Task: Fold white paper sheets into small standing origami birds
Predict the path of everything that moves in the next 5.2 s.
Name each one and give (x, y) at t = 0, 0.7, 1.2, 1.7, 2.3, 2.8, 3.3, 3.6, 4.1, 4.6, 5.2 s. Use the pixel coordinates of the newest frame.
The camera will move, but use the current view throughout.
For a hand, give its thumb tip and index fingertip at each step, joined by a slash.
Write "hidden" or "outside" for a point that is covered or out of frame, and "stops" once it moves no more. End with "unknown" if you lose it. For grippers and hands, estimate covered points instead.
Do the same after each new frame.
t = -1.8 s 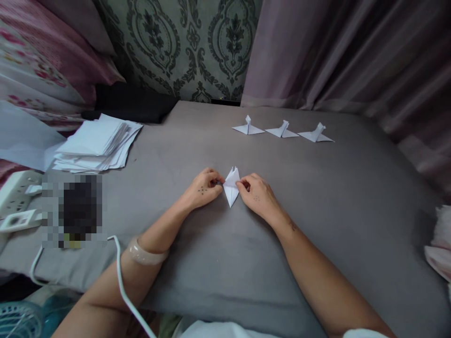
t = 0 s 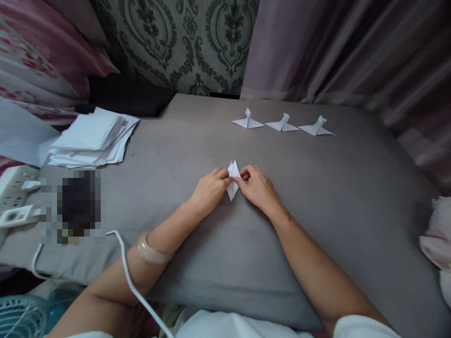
white origami bird: (233, 179) (233, 176) (225, 168) (232, 179) (235, 183) (236, 175) stops
left hand: (226, 183)/(233, 184) (238, 187)/(234, 178) (228, 166)/(229, 166) (229, 172)/(228, 169) (224, 188)/(233, 182) (228, 180)/(229, 182) (228, 178)/(228, 181) (228, 179)/(227, 181) (228, 179)/(227, 181) (229, 181)/(235, 184) (226, 192)/(233, 187)
right hand: (236, 177)/(241, 176) (246, 180)/(237, 176) (240, 168)/(244, 161) (238, 173)/(243, 164) (248, 186)/(239, 183) (243, 184)/(242, 185) (243, 179)/(243, 183) (242, 179)/(243, 183) (242, 179)/(243, 183) (243, 180)/(238, 181) (241, 181)/(239, 179)

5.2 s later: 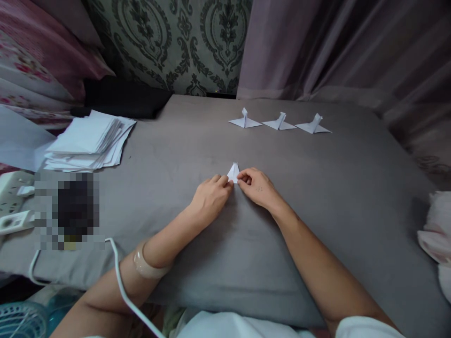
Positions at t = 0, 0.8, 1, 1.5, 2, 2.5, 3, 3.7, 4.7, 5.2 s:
white origami bird: (233, 174) (237, 181) (238, 182) (236, 182) (233, 180) (232, 179) (234, 180) (234, 179) (235, 181) (235, 183)
left hand: (224, 193)/(231, 187) (227, 188)/(227, 181) (228, 187)/(228, 181) (229, 181)/(231, 181) (226, 178)/(228, 178) (230, 178)/(232, 178) (234, 179)/(228, 185) (232, 180)/(231, 169) (238, 176)/(236, 176) (238, 176)/(237, 175)
right hand: (240, 181)/(237, 179) (248, 178)/(242, 175) (248, 184)/(241, 176) (237, 183)/(237, 183) (237, 180)/(237, 182) (235, 179)/(237, 180) (250, 175)/(246, 163) (253, 171)/(250, 160) (244, 176)/(240, 174) (244, 176)/(239, 174)

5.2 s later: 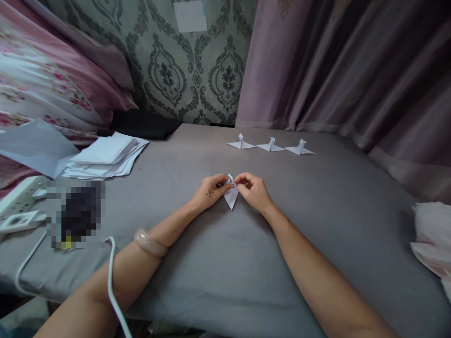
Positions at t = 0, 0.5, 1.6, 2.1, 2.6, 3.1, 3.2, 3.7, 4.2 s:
right hand: (238, 185)/(235, 183) (231, 177)/(234, 186) (234, 182)/(236, 186) (235, 183)/(238, 186) (234, 182)/(236, 186) (236, 185)/(235, 185) (236, 185)/(235, 185) (237, 185)/(236, 187) (244, 179)/(241, 174)

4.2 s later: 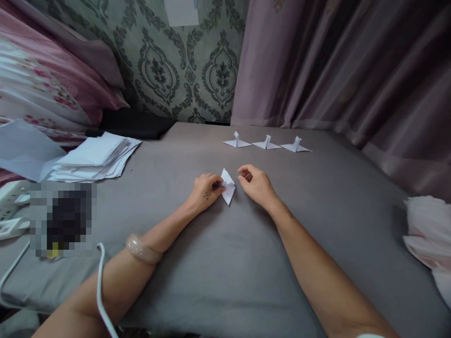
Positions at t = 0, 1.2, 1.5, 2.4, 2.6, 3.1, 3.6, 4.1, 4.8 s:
white origami bird: (228, 186) (226, 188) (226, 189) (224, 193) (224, 192) (224, 192) (225, 192) (226, 193) (203, 175)
left hand: (223, 188)/(223, 186) (217, 189)/(219, 191) (224, 190)/(220, 182) (223, 188)/(225, 189) (224, 189)/(226, 188) (227, 187)/(228, 187) (228, 186)/(229, 189) (228, 186)/(230, 189) (202, 169)/(200, 169)
right hand: (240, 178)/(237, 173) (228, 192)/(230, 189) (230, 189)/(229, 193) (225, 181)/(227, 190) (229, 182)/(230, 190) (229, 185)/(230, 190) (233, 184)/(234, 191) (234, 187)/(236, 190) (236, 178)/(237, 186)

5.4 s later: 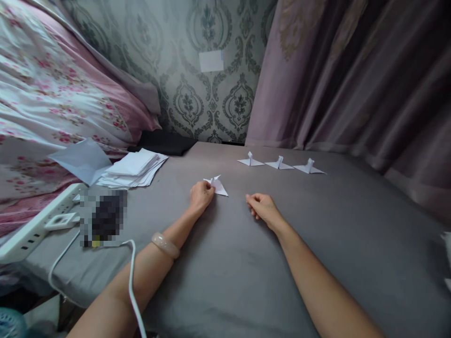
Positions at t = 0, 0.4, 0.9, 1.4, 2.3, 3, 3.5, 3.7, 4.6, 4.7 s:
white origami bird: (217, 186) (226, 161) stops
white paper sheet: (83, 161) (83, 161) (83, 161) (83, 161) (79, 157) (205, 144) (249, 207) (249, 210) stops
left hand: (213, 188)/(213, 190) (222, 164)/(222, 165) (225, 162)/(225, 162) (221, 161)/(218, 159) (76, 162)/(72, 161) (211, 156)/(203, 143) (235, 205)/(234, 190) (231, 206)/(236, 193) (219, 215)/(240, 214) (221, 215)/(238, 215)
right hand: (246, 196)/(248, 203) (247, 197)/(249, 205) (246, 197)/(249, 205) (247, 196)/(249, 205) (247, 195)/(250, 204) (257, 185)/(252, 194) (275, 204)/(272, 194) (275, 218)/(263, 203) (268, 222)/(259, 214) (270, 223)/(258, 214)

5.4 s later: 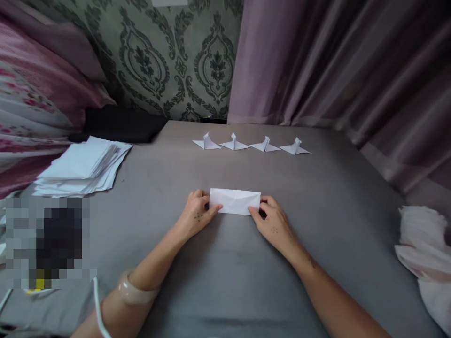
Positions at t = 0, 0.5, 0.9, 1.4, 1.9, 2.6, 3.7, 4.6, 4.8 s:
white paper sheet: (235, 202) (234, 201) (235, 201) (233, 200) (233, 202) (236, 203) (235, 205) (228, 207) (234, 212)
left hand: (222, 205)/(213, 211) (218, 204)/(210, 210) (216, 203)/(217, 190) (226, 223)/(231, 213) (225, 217)/(217, 220) (236, 215)/(234, 210) (235, 217)/(238, 202) (230, 197)/(228, 196) (230, 201)/(227, 198)
right hand: (251, 207)/(252, 212) (251, 208)/(258, 214) (253, 208)/(258, 206) (243, 220)/(231, 214) (262, 221)/(248, 214) (265, 201)/(261, 196) (257, 198)/(256, 183) (245, 203)/(240, 203) (241, 205)/(245, 195)

